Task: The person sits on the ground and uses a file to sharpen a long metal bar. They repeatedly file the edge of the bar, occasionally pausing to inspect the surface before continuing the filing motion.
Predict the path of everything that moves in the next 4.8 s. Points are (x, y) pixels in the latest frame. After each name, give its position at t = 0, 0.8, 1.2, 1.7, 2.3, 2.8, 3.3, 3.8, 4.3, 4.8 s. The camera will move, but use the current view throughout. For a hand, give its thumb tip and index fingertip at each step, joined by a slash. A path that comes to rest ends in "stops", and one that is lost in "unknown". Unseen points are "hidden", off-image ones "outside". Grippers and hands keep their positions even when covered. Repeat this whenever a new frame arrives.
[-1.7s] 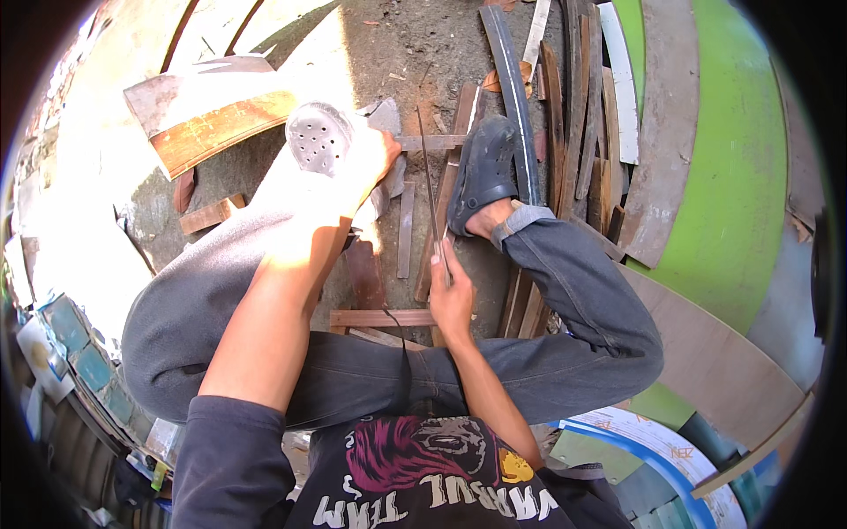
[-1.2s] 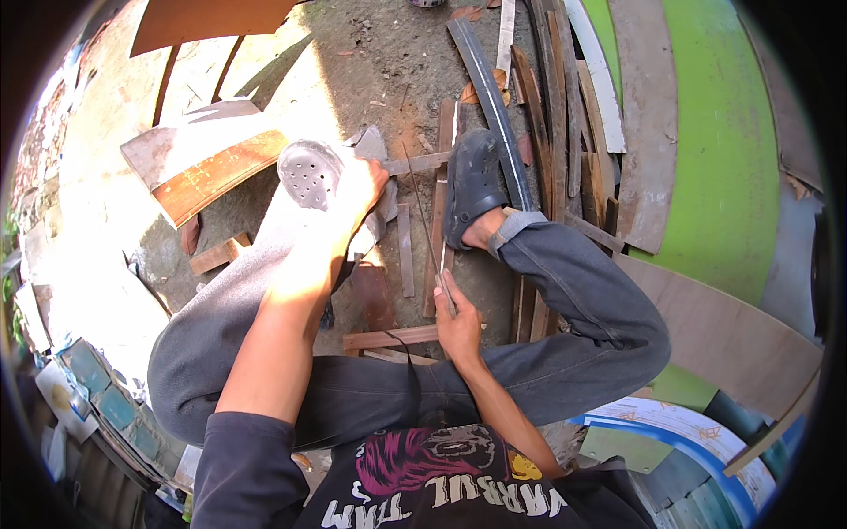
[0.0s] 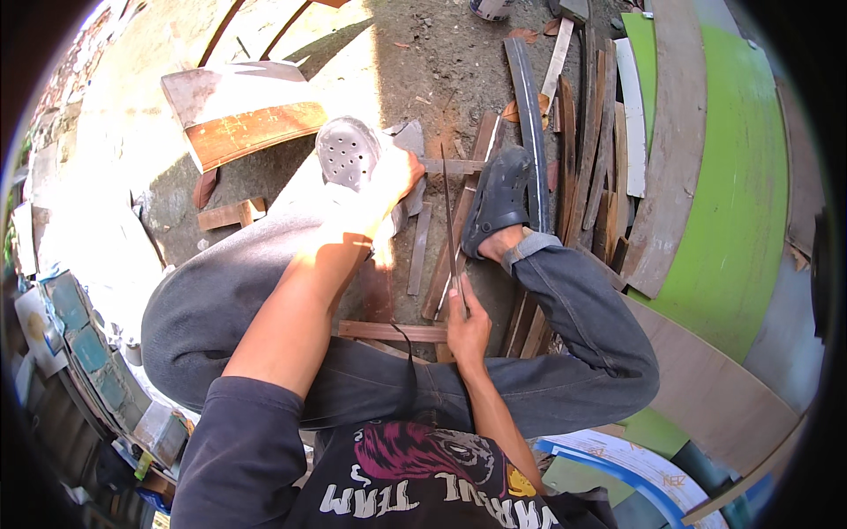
hand saw with wooden handle: (450, 231) (449, 197) (450, 198) (455, 175) (451, 220) (450, 234) (451, 187) (455, 167) (452, 190) (452, 244)
left hand: (396, 174)/(400, 139) (400, 175)/(399, 144) (399, 174)/(399, 145) (402, 170)/(403, 144) (393, 173)/(393, 150) (395, 174)/(393, 153) (398, 174)/(396, 156) (403, 172)/(401, 154) (396, 168)/(394, 153) (396, 171)/(394, 158)
right hand: (454, 291)/(463, 274) (451, 257)/(462, 242) (455, 255)/(464, 239) (457, 220)/(464, 209) (459, 270)/(466, 252) (455, 293)/(462, 275) (456, 245)/(463, 232) (455, 210)/(462, 202) (454, 237)/(460, 225) (457, 285)/(462, 271)

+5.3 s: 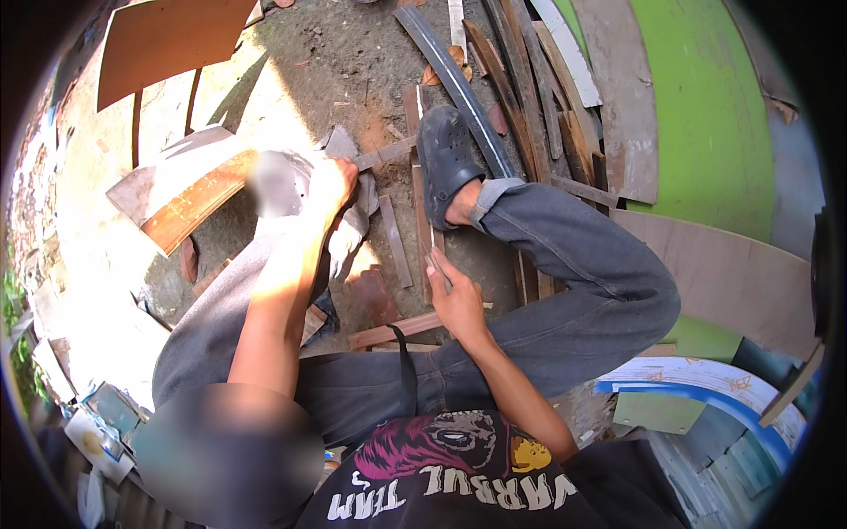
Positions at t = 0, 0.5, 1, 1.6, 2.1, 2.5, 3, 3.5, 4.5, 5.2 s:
hand saw with wooden handle: (412, 218) (399, 189) (411, 219) (414, 207) (420, 198) (422, 209) (501, 205) (495, 213) (442, 193) (412, 173)
short wooden strip: (368, 161) (368, 160) (368, 160) (359, 160) (361, 157) (366, 156) (363, 156) (347, 168) (387, 303) (382, 310)
left hand: (342, 178)/(334, 169) (345, 181)/(337, 174) (348, 178)/(340, 173) (346, 170)/(337, 166) (345, 168)/(339, 161) (355, 167)/(348, 163) (358, 176)/(343, 165) (345, 178)/(338, 160) (418, 218)/(431, 243) (431, 227)/(434, 250)
right hand: (431, 270)/(435, 252) (412, 228)/(418, 214) (428, 262)/(432, 244) (432, 245)/(433, 229) (422, 235)/(423, 221) (424, 241)/(425, 227) (510, 251)/(509, 226) (497, 254)/(494, 219) (451, 259)/(462, 220) (445, 259)/(448, 248)

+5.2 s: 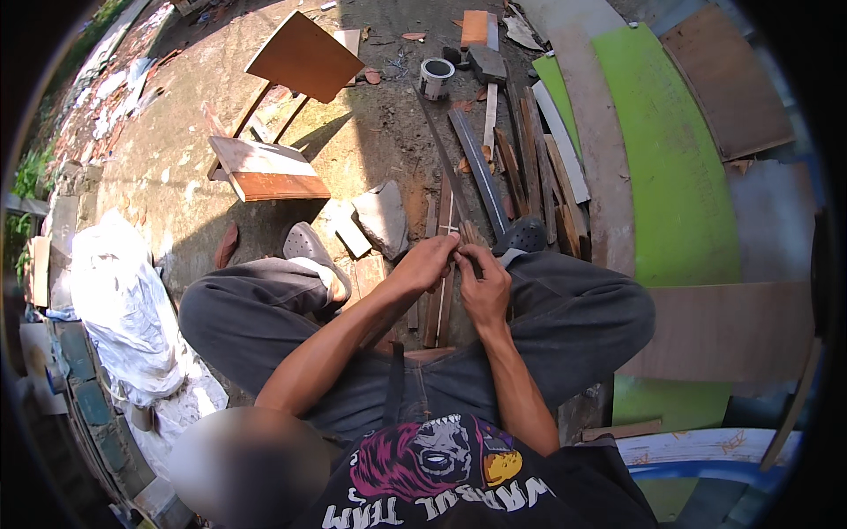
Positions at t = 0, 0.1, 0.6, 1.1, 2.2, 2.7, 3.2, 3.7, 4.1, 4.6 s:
hand saw with wooden handle: (453, 185) (469, 179) (515, 179) (501, 184) (450, 161) (437, 216) (430, 209) (423, 209) stops
short wooden strip: (404, 298) (407, 291) (412, 267) (403, 273) (372, 275) (361, 280) (360, 293) (377, 280) (387, 229) (489, 226)
left hand: (455, 232)/(452, 259) (444, 226)/(445, 259) (404, 193)/(425, 237) (387, 211)/(400, 230) (350, 209)/(355, 214) (324, 218)/(334, 225) (326, 229)/(335, 228) (340, 222)/(350, 220) (254, 186)/(258, 207) (241, 159)/(258, 172)
right hand: (461, 256)/(465, 249) (470, 247)/(474, 241) (499, 240)/(500, 230) (459, 253)/(455, 251) (439, 197)/(446, 181) (425, 280)/(427, 257) (413, 266)/(416, 252) (363, 261)/(364, 260) (383, 243)/(387, 237) (479, 239)/(486, 231)

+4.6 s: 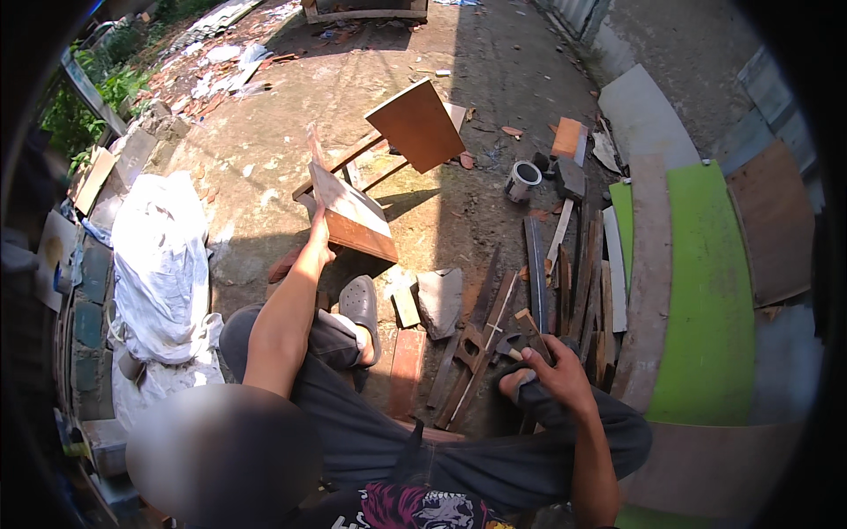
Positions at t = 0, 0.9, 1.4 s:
short wooden strip: (536, 341) (532, 329) (502, 343)
small wooden chair: (364, 192) (380, 192) (395, 197)
left hand: (328, 196)/(336, 213) (401, 181)/(392, 203) (425, 191)/(418, 224)
right hand: (526, 351)/(531, 344) (523, 340)/(530, 331) (491, 350)/(502, 348)

